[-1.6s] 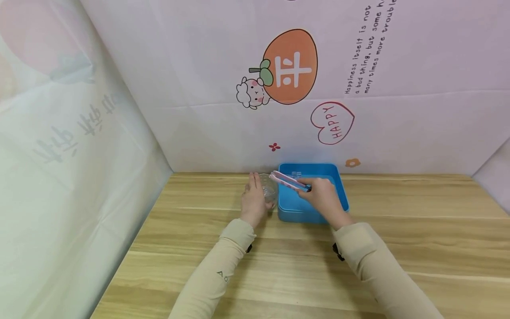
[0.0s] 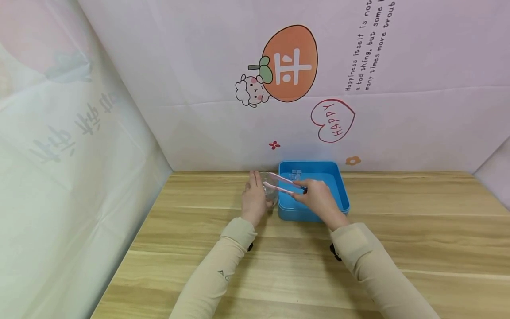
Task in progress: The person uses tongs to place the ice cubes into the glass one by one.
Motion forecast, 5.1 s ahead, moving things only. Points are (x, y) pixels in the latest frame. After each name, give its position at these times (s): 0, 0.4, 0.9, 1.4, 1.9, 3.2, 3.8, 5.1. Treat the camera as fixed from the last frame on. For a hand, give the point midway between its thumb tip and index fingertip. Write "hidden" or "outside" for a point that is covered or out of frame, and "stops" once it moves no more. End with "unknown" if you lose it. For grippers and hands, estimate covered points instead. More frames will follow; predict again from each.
pink tongs: (284, 184) (298, 177) (307, 179) (304, 183) (304, 186) (296, 177) (286, 186) (286, 182)
clear ice cube: (296, 176) (296, 176) (296, 176) (296, 176) (293, 180) (279, 170) (268, 181) hidden
right hand: (298, 189) (309, 182) (317, 183) (316, 187) (315, 189) (308, 182) (297, 191) (298, 186)

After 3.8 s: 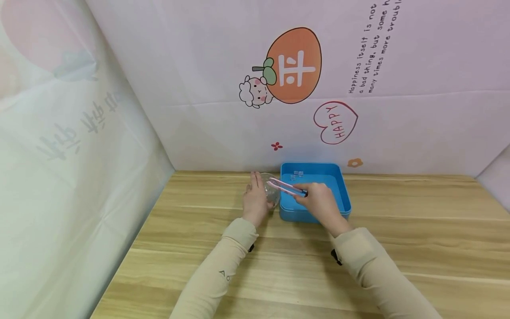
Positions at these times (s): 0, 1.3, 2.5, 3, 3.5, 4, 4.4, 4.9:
pink tongs: (288, 187) (288, 183) (301, 183) (298, 186) (298, 187) (305, 187) (309, 177) (296, 177)
clear ice cube: (292, 176) (292, 176) (292, 176) (286, 180) (286, 180) (293, 182) (295, 170) (280, 169)
right hand: (298, 192) (300, 188) (312, 185) (307, 189) (307, 190) (315, 190) (320, 182) (309, 183)

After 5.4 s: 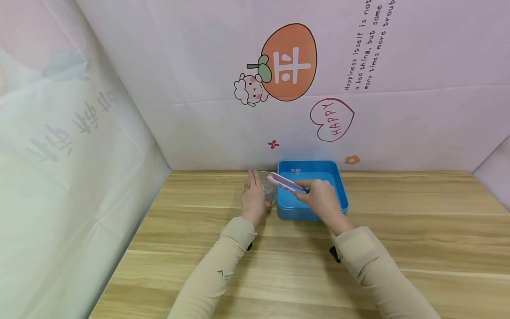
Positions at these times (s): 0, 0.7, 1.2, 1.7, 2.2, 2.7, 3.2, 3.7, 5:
pink tongs: (288, 183) (285, 186) (285, 186) (284, 185) (298, 174) (307, 174) (306, 178) (302, 178) (296, 181)
clear ice cube: (298, 171) (298, 171) (298, 171) (298, 171) (298, 171) (298, 171) (298, 171) (298, 171) (285, 178)
right hand: (300, 189) (296, 192) (296, 192) (296, 191) (307, 180) (317, 179) (316, 181) (313, 181) (307, 185)

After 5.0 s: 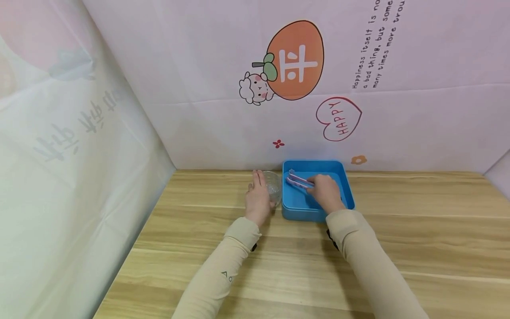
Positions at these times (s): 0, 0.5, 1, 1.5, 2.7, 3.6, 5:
pink tongs: (301, 182) (305, 178) (311, 171) (310, 171) (290, 184) (290, 183) (303, 175)
clear ice cube: (290, 178) (293, 173) (297, 165) (293, 163) (274, 179) (272, 179) hidden
right hand: (312, 185) (316, 182) (322, 175) (322, 176) (303, 188) (302, 188) (314, 178)

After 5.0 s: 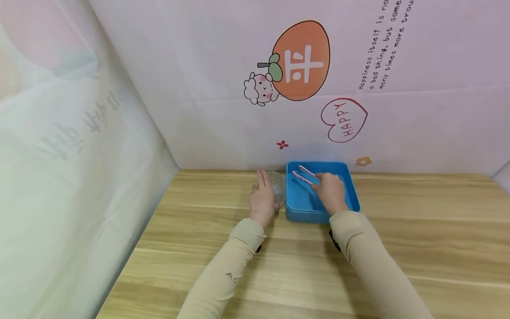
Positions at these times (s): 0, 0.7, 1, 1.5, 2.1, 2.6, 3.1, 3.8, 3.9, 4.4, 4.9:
pink tongs: (308, 176) (304, 180) (303, 181) (303, 182) (313, 180) (319, 174) (313, 174) (297, 186) stops
clear ice cube: (295, 173) (295, 173) (295, 173) (292, 176) (300, 174) (306, 166) (296, 166) (280, 179) (278, 180) stops
right hand: (318, 180) (316, 183) (314, 183) (313, 185) (323, 183) (331, 179) (326, 181) (310, 192) stops

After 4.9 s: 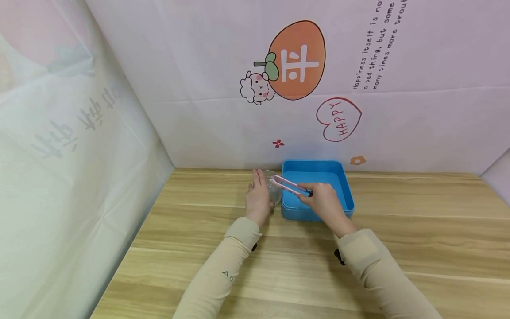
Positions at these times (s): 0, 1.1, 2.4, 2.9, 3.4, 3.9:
pink tongs: (291, 185) (291, 186) (310, 171) (359, 171) (379, 191) (382, 195)
right hand: (303, 190) (303, 191) (321, 177) (369, 184) (386, 204) (391, 211)

